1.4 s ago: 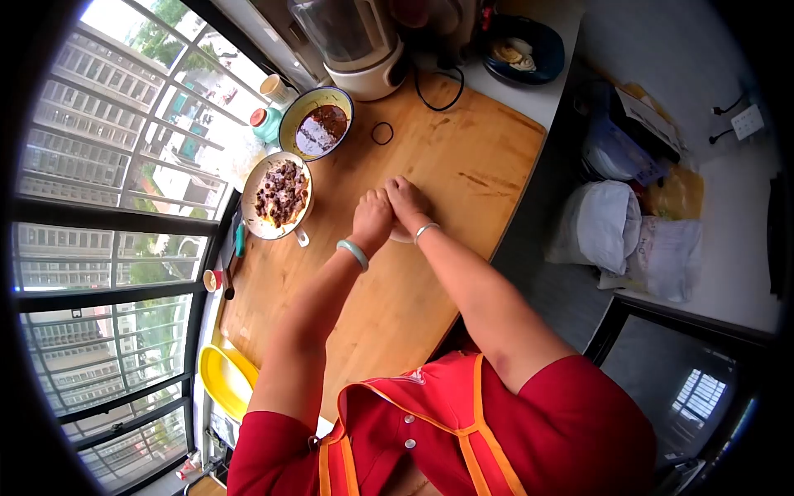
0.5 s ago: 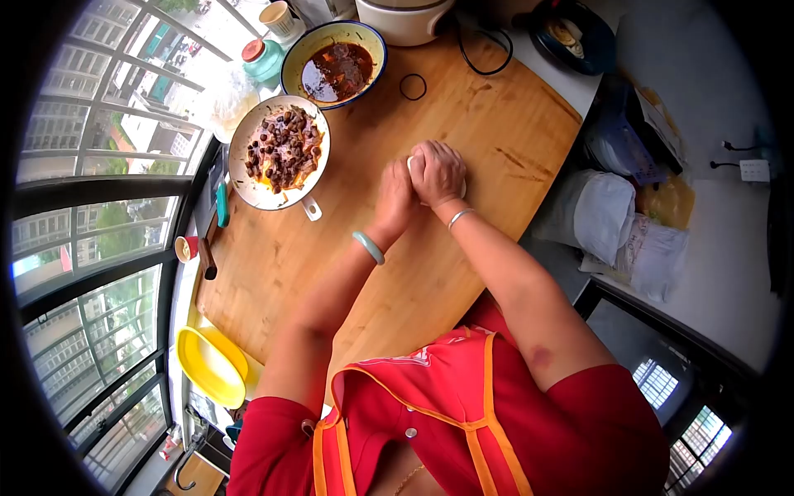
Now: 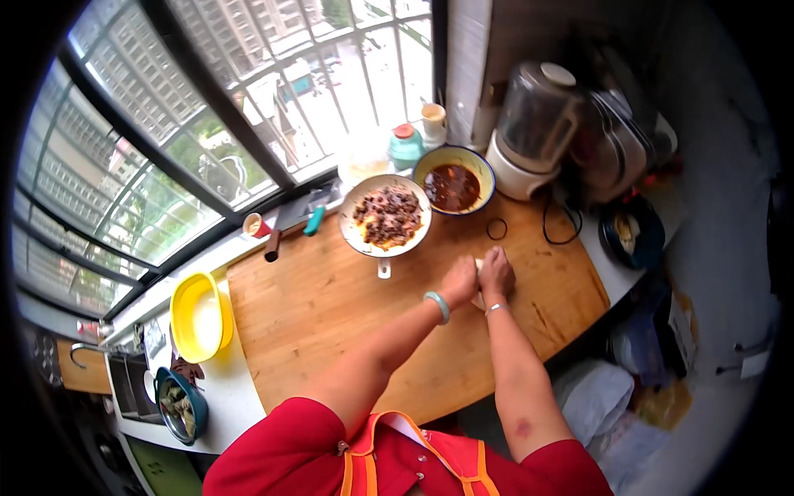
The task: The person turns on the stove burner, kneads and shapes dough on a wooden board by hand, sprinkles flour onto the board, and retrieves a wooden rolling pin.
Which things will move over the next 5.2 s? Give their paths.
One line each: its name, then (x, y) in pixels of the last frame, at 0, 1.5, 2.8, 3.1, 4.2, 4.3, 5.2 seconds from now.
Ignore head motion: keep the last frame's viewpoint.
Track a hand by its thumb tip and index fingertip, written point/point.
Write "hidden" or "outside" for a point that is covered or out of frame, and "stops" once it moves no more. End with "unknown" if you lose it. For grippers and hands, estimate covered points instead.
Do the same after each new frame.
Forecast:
white dough ball: (480, 275) (371, 373) (383, 370) (397, 344) (396, 368) (406, 354) (427, 350)
left hand: (475, 276)/(471, 268) (369, 382)/(371, 367) (384, 379)/(384, 357) (393, 352)/(391, 341) (397, 380)/(397, 359) (405, 366)/(404, 350) (436, 371)/(439, 352)
right hand: (494, 247)/(491, 253) (370, 367)/(374, 364) (384, 366)/(387, 361) (400, 332)/(400, 333) (396, 367)/(399, 360) (407, 349)/(409, 345) (451, 320)/(449, 324)

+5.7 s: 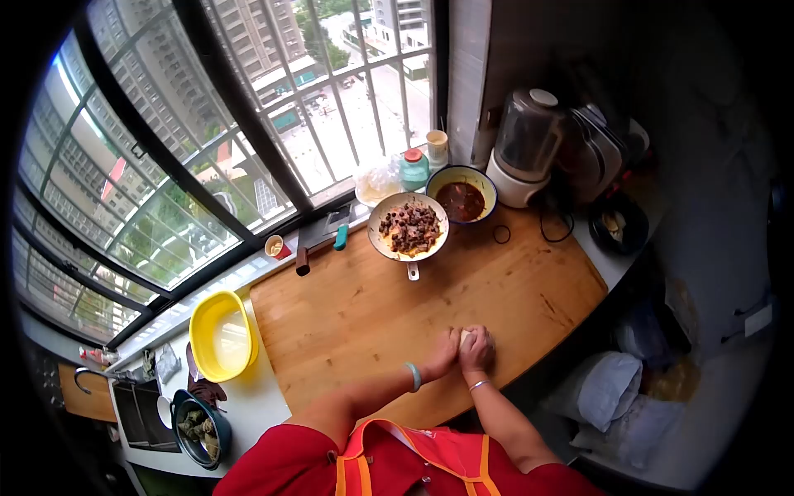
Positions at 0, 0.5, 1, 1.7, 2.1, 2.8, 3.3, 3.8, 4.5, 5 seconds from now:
white dough ball: (465, 339) (481, 331) (490, 347) (511, 329) (522, 320) (536, 315) (512, 330) (536, 322) (547, 318) (437, 339)
left hand: (459, 350)/(461, 329) (478, 320)/(479, 309) (484, 361)/(487, 335) (513, 342)/(507, 316) (523, 334)/(516, 317) (538, 333)/(529, 310) (517, 344)/(504, 328) (539, 334)/(533, 306) (546, 330)/(538, 305) (439, 351)/(414, 325)
right hand: (471, 332)/(470, 332) (497, 298)/(491, 303) (502, 340)/(498, 337) (516, 314)/(509, 317) (531, 306)/(523, 309) (543, 302)/(538, 303) (513, 309)/(504, 312) (532, 302)/(524, 307) (553, 299)/(544, 304) (434, 338)/(434, 320)

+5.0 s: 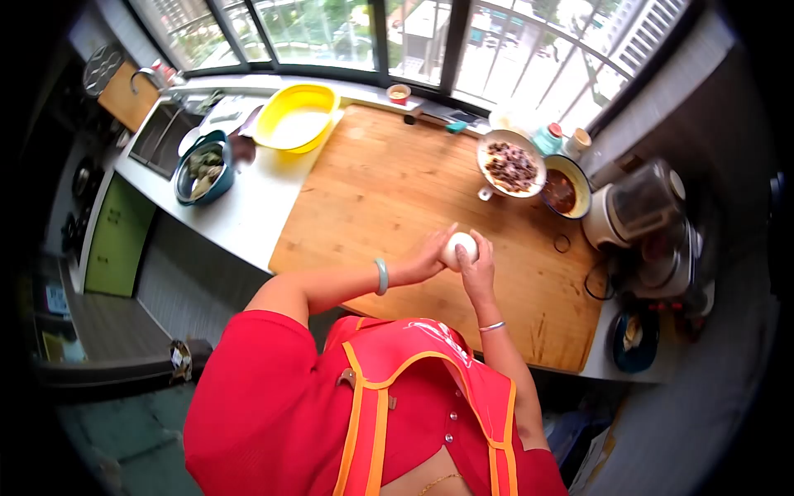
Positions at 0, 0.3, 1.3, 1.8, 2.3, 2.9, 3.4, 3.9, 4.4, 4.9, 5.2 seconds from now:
white dough ball: (459, 249) (381, 234) hidden hidden (382, 232) stops
small white bowl: (190, 140) (190, 140) (190, 140) (190, 140) (190, 140) (190, 140) (189, 141) (190, 120) (196, 96) stops
steel bowl of zongzi nested in teal colander: (203, 170) (203, 170) (203, 170) (203, 170) (203, 170) (203, 170) (203, 171) (207, 172) (209, 171) (208, 162) (206, 138)
left hand: (449, 262)/(455, 223) (366, 257)/(375, 227) (399, 223)/(405, 219) (392, 214)/(397, 215) (230, 192)/(235, 196) (176, 209)/(179, 208) (186, 149)/(188, 151) (186, 132)/(192, 127) (194, 105)/(198, 104) (194, 101)/(199, 104) (185, 114)/(194, 118)
right hand: (458, 247)/(469, 237) (390, 252)/(389, 229) (375, 230)/(376, 213) (375, 229)/(374, 224) (266, 224)/(271, 231) (212, 185)/(225, 184) (209, 180)/(217, 187) (211, 186)/(213, 189) (213, 182)/(217, 185) (208, 173)/(212, 177) (204, 151)/(206, 155)

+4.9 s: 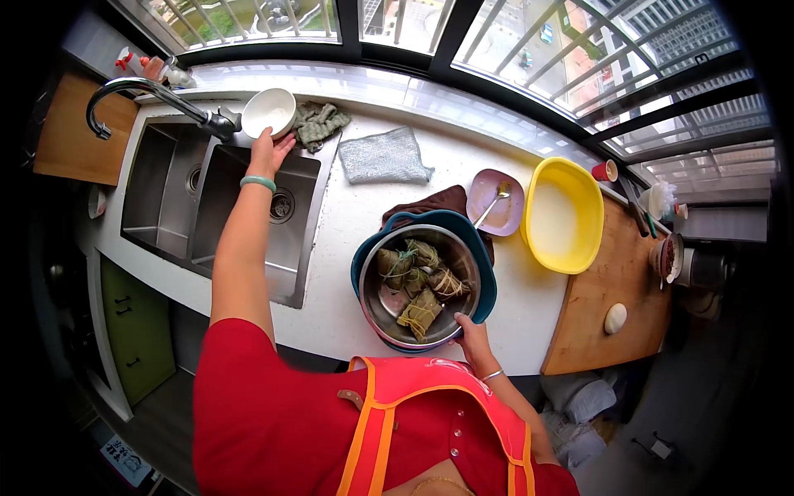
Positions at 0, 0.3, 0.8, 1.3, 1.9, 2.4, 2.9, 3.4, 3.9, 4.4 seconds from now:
steel bowl of zongzi nested in teal colander: (422, 283) (394, 236) (384, 176) (385, 165) stops
yellow plastic basin: (563, 215) (563, 215) (563, 215) (563, 215) (556, 236) (505, 300) (389, 314) (349, 297) (343, 289) (352, 296)
purple dish with spoon: (495, 202) (495, 202) (495, 202) (495, 202) (495, 202) (495, 202) (495, 202) (495, 202) (489, 176) (489, 171)
left hand: (269, 126)/(275, 128) (285, 172)/(295, 171) (366, 232)/(370, 221) (358, 206)/(370, 201) (489, 268)/(465, 243) (466, 322)/(467, 293) (362, 359)/(352, 333) (328, 347)/(320, 324) (325, 338)/(330, 328) (388, 361)/(385, 349)
right hand: (458, 314)/(455, 313) (427, 277)/(422, 276) (415, 209)/(407, 214) (526, 255)/(515, 248) (545, 282)/(542, 276) (509, 346)/(505, 333) (431, 346)/(421, 332) (442, 294)/(430, 293) (496, 212)/(501, 200) (502, 308)/(497, 293)

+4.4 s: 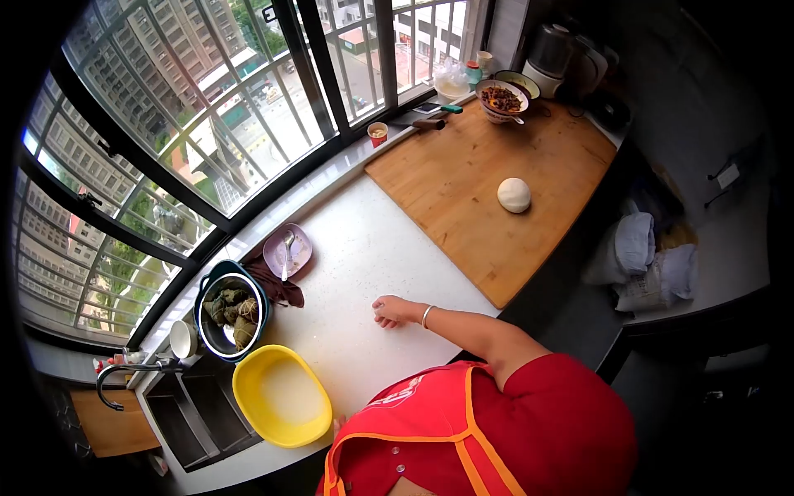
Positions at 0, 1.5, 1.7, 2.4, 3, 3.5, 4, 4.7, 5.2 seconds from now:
white dough ball: (514, 195) (514, 195) (514, 195) (514, 195) (514, 195) (514, 195) (514, 195) (513, 198) (507, 166)
white handled bowl of meat filling: (501, 99) (501, 99) (500, 98) (508, 116) (385, 204) (333, 214) stops
left hand: (333, 417)/(339, 411) (493, 108)/(485, 119) (485, 95)/(481, 107) (500, 113)/(497, 118) (373, 214)/(370, 215) unknown
right hand: (378, 314)/(373, 307) (537, 100)/(525, 108) (525, 90)/(511, 95) (526, 104)/(513, 112) (406, 174)/(392, 195) (347, 188)/(341, 205) (461, 175)/(457, 169) (522, 187)/(517, 176) (508, 138)/(504, 137)

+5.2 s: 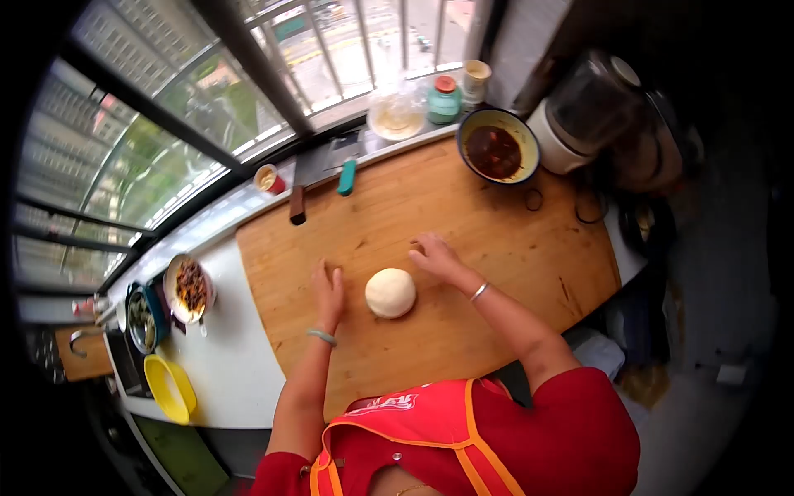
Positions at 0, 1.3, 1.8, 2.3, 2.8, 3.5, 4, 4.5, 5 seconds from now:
clear plastic bag: (397, 109) (403, 94) (476, 98) (485, 93) stops
round translucent plastic lid: hidden (397, 120) (397, 120) (395, 118) (396, 114) (396, 111) (394, 110) (392, 116) (417, 83)
left hand: (338, 274)/(326, 262) (336, 269)/(323, 254) (336, 269)/(323, 253) (381, 232)/(376, 204) (389, 145)/(378, 129) (406, 148)/(380, 123) (405, 142)/(378, 124) (405, 146)/(391, 135) (405, 146)/(393, 137)
right hand: (412, 253)/(413, 244) (408, 95)/(407, 92) (483, 102)/(484, 98) (393, 137)/(390, 119) (391, 131)/(393, 123) (396, 123)/(399, 120) (393, 122)/(393, 116) (396, 132)/(392, 128) (426, 83)/(429, 78)

